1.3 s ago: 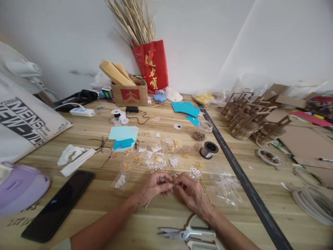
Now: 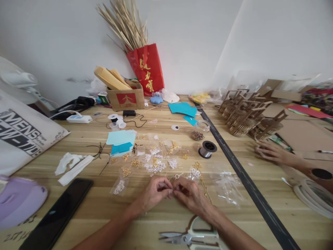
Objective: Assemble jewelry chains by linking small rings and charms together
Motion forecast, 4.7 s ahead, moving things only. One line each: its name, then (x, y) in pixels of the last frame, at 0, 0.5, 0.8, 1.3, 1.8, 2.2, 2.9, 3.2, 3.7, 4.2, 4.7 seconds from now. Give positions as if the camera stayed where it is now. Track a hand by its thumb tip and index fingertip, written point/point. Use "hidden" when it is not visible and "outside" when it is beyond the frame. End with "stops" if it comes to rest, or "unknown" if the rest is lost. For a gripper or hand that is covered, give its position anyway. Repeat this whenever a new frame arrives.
right hand: (174, 191)/(173, 194) (175, 191)/(175, 190) (174, 194)/(172, 195) (175, 191)/(174, 196) (176, 190)/(175, 195) (175, 190)/(175, 196) (177, 187)/(175, 187) (177, 189)/(170, 186) (177, 187)/(176, 193) stops

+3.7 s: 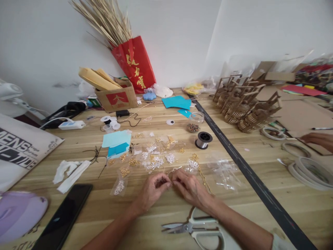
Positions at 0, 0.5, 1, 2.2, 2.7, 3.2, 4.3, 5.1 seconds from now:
thin jewelry chain with small charms: (171, 183) (172, 184) (172, 185) (172, 186) stops

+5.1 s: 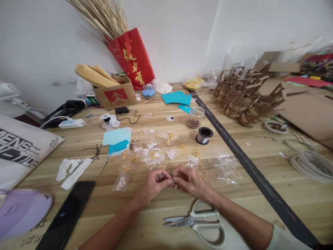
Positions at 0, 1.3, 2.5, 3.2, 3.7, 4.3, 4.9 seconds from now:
right hand: (172, 179)/(174, 181) (174, 181)/(172, 183) (176, 182)/(173, 185) (175, 180)/(172, 182) (176, 179)/(174, 184) (174, 184)/(171, 185) (174, 185)/(173, 188)

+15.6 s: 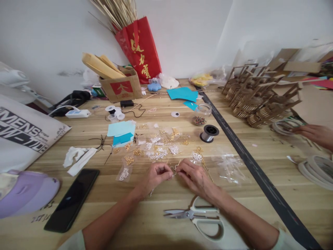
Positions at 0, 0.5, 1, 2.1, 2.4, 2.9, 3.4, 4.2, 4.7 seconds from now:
thin jewelry chain with small charms: (174, 174) (172, 178) (173, 179) (175, 179) (175, 179) (175, 180) (174, 181) (173, 180) (172, 177)
left hand: (175, 174)/(172, 178) (175, 180)/(171, 183) (176, 181)/(173, 183) (176, 177)/(172, 183) (176, 179)/(172, 183) (176, 180)/(173, 183) (176, 180)/(173, 183) (177, 176)/(174, 180) (176, 175)/(174, 180)
right hand: (180, 172)/(177, 175) (177, 180)/(172, 181) (177, 180)/(173, 182) (180, 176)/(173, 174) (179, 178)/(171, 178) (178, 178)/(176, 182) (178, 178)/(176, 181) (176, 178)/(176, 182) (179, 181)/(174, 183)

